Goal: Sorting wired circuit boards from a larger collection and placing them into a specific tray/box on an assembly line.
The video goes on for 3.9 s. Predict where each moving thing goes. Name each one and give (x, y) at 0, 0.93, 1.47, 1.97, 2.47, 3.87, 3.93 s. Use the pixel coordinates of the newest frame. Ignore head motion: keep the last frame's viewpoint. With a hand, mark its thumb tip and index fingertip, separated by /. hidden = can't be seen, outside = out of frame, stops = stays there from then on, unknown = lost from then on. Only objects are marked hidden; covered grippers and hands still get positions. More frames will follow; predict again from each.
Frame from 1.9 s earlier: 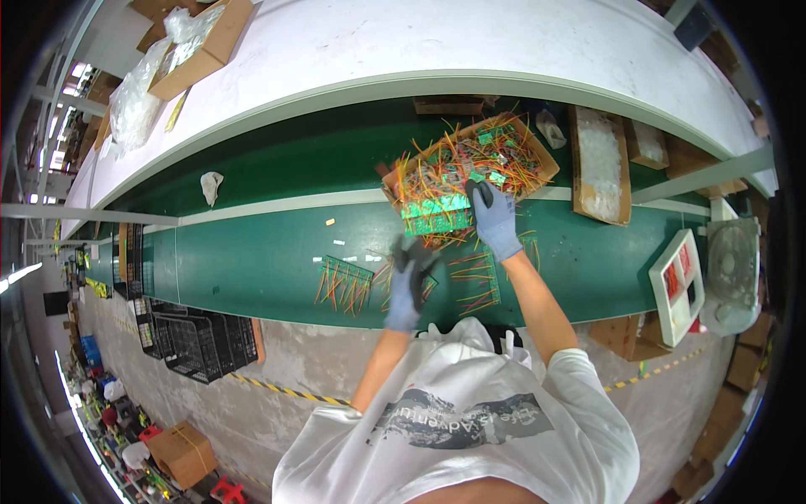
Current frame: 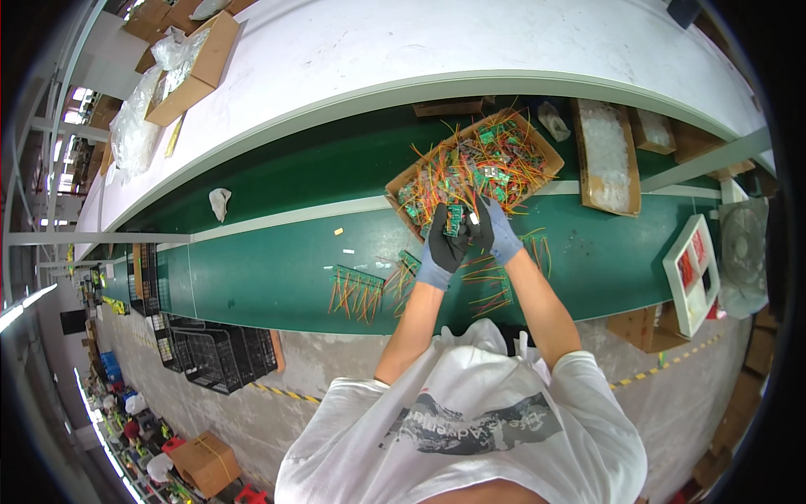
wired circuit board strip: (496, 287) (496, 287) (496, 287) (506, 288) (555, 290) (540, 280) (545, 287)
wired circuit board strip: (533, 246) (533, 246) (533, 246) (533, 246) (515, 238) (493, 261) (499, 263)
left hand: (441, 207)/(456, 206) (463, 215)/(451, 206) (437, 188)/(425, 175) (496, 257)/(487, 235) (491, 263)/(493, 252) (474, 282)/(473, 267) (477, 281)/(475, 267)
right hand: (469, 194)/(456, 200) (469, 206)/(476, 201) (528, 155)/(537, 153) (503, 290)/(513, 279) (555, 306)/(561, 296) (545, 283)/(544, 269) (543, 289)/(543, 275)

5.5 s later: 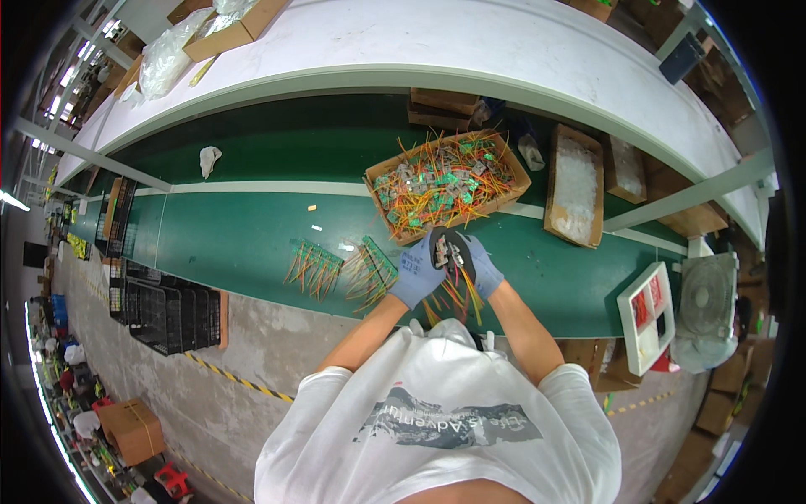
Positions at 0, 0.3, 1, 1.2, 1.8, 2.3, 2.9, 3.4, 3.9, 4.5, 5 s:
bunch of wired circuit board strips: (374, 267) (374, 267) (374, 267) (374, 267) (374, 267) (374, 267) (374, 267) (374, 267) (374, 267) (401, 276) (401, 264)
left hand: (447, 258)/(440, 228) (435, 238)/(417, 194) (435, 231)/(423, 212) (434, 228)/(418, 184) (434, 231)/(418, 211) (430, 230)/(403, 176) (405, 190)/(418, 203) (377, 179)/(376, 173) (350, 291)/(336, 283) (383, 284)/(375, 280) (413, 267)/(424, 275)
right hand: (445, 246)/(444, 246) (486, 182)/(494, 171) (438, 205)/(431, 201) (457, 181)/(465, 179) (436, 202)/(438, 203) (457, 179)/(467, 178) (436, 199)/(432, 206) (529, 169)/(535, 180) (391, 282)/(406, 262) (419, 285)/(426, 278) (403, 308)/(411, 292)

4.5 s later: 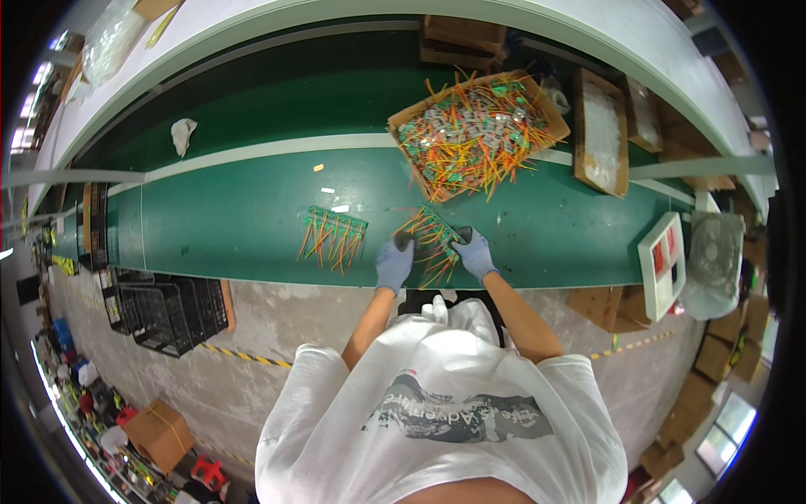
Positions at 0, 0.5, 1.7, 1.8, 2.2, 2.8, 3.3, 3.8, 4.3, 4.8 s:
bunch of wired circuit board strips: (435, 237) (483, 232) (577, 141) (578, 131) (577, 134) (560, 136) (546, 140) (545, 115) (561, 127) hidden
left hand: (411, 246)/(399, 242) (455, 229)/(464, 235) (519, 173)/(498, 125) (517, 170)/(494, 114) (509, 171)/(510, 118) (504, 166)/(476, 104) (491, 165)/(470, 144) (490, 127)/(460, 105) (501, 98)/(509, 112) (398, 137)/(375, 132)
right hand: (453, 243)/(458, 234) (453, 280)/(459, 260) (533, 122)/(533, 116) (544, 111)/(545, 108) (501, 142)/(504, 139) (532, 103)/(536, 100) (495, 129)/(494, 138) (522, 104)/(514, 113) (513, 115)/(503, 115) (569, 102)/(559, 106)

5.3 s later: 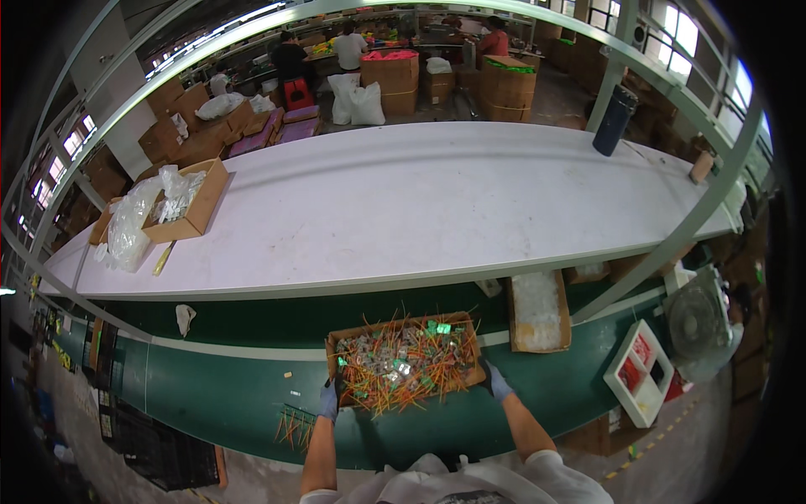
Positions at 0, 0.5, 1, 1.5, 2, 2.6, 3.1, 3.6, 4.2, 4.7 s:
cardboard tray heaped with wired boards: (404, 362) (396, 381) (437, 388) (420, 354) (419, 357) (474, 392) (526, 422) stops
wired circuit board strip: (297, 420) (297, 420) (297, 420) (297, 420) (297, 420) (297, 420) (297, 420) (312, 422) (322, 434) (356, 438)
left hand: (336, 376)/(340, 374) (318, 395)/(322, 394) (356, 396)/(353, 394) (333, 354)/(334, 361) (353, 375)/(348, 364) (402, 415)/(397, 406) (470, 437)/(465, 425) (298, 414)/(284, 394) (314, 430)/(313, 420) (351, 441)/(354, 435)
right hand: (481, 359)/(473, 361) (492, 384)/(494, 379) (528, 394)/(522, 390) (528, 364)/(526, 361) (495, 360)/(498, 360) (553, 421)/(550, 419) (586, 443)/(585, 445) (493, 475)/(486, 482) (370, 429)/(371, 430) (367, 423)/(358, 421)

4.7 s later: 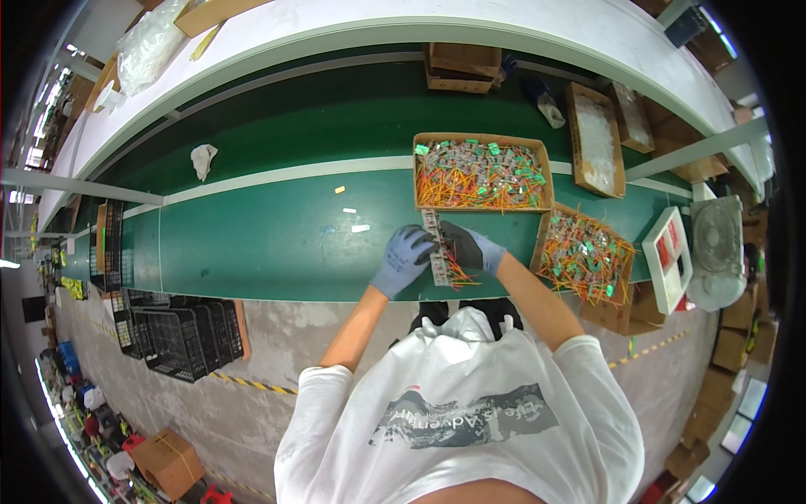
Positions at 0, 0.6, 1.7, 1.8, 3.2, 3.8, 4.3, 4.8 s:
wired circuit board strip: (437, 248) (452, 241) (551, 168) (551, 165) (526, 187) (536, 174) (555, 192) (553, 151)
left hand: (428, 255)/(434, 245) (423, 227)/(423, 230) (487, 182)/(476, 169) (489, 182)/(477, 166) (457, 181)/(454, 179) (462, 153)/(455, 151) (490, 169)/(487, 185) (501, 138)/(495, 133)
right hand: (447, 228)/(432, 229) (442, 241)/(442, 230) (524, 176)/(529, 181) (519, 178)/(519, 183) (509, 183)/(506, 186) (533, 174)/(521, 183) (503, 186)/(493, 186) (528, 148)/(529, 144)

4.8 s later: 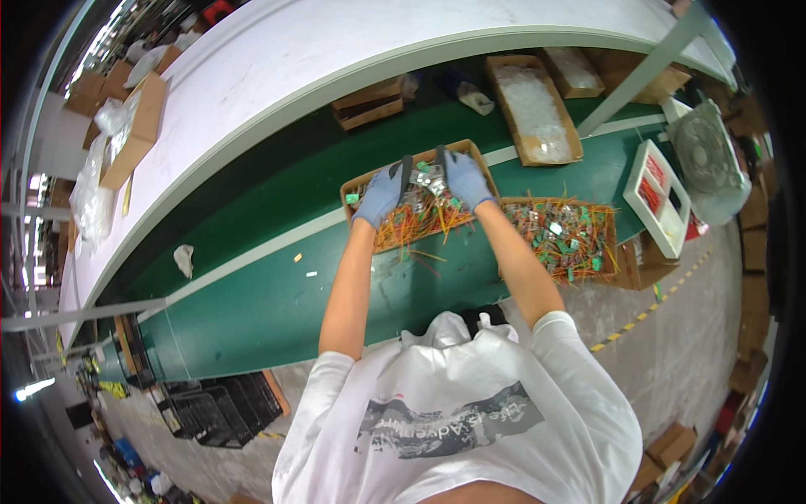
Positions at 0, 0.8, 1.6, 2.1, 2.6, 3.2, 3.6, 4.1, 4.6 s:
cardboard tray heaped with wired boards: (560, 239) (560, 239) (560, 239) (553, 253) (450, 207) (425, 189) hidden hidden hidden
left hand: (406, 168)/(404, 162) (421, 277)/(414, 265) (467, 285)/(468, 286) (493, 269)/(482, 264) (360, 252)/(359, 245) (395, 302)/(401, 303) (569, 338)/(561, 342) (602, 431)/(595, 432) outside/(559, 503)
right hand: (444, 162)/(446, 156) (559, 326)/(553, 330) (637, 278)/(630, 272) (608, 254)/(604, 249) (549, 184)/(548, 172) (537, 309)/(536, 305) (570, 338)/(565, 333) (597, 445)/(602, 439) outside

